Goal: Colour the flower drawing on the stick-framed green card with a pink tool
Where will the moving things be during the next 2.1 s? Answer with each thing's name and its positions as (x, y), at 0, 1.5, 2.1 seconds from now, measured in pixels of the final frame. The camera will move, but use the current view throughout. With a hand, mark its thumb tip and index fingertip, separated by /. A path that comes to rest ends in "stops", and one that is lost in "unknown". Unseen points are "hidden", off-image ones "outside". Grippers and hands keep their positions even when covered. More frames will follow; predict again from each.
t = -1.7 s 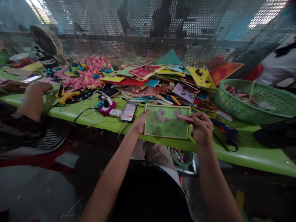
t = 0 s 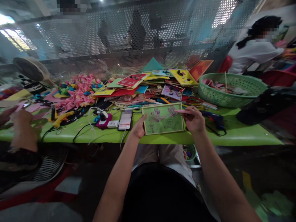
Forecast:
pink colouring pen: (184, 112) (193, 109) (176, 128)
right hand: (188, 110)/(188, 111) (200, 108)/(198, 108) (174, 128)/(174, 126)

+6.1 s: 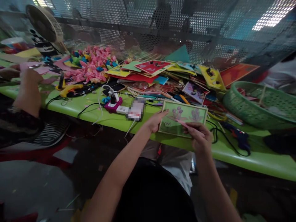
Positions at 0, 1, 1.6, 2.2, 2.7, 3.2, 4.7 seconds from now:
pink colouring pen: (190, 128) (184, 133) (186, 132) (185, 133) stops
right hand: (187, 128)/(188, 125) (180, 132)/(180, 132) (182, 131)/(182, 131) (181, 133)/(181, 132) stops

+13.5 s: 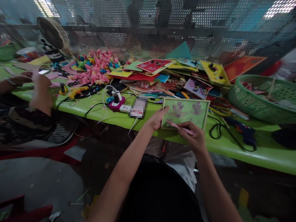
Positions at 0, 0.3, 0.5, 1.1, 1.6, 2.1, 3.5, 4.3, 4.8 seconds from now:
right hand: (177, 128)/(178, 127) (177, 128)/(178, 127) (177, 128)/(178, 127) (177, 128)/(177, 127) (179, 127)/(179, 126) (181, 129)/(183, 130) (181, 130)/(182, 132) (180, 129)/(181, 131) (180, 128)/(182, 129)

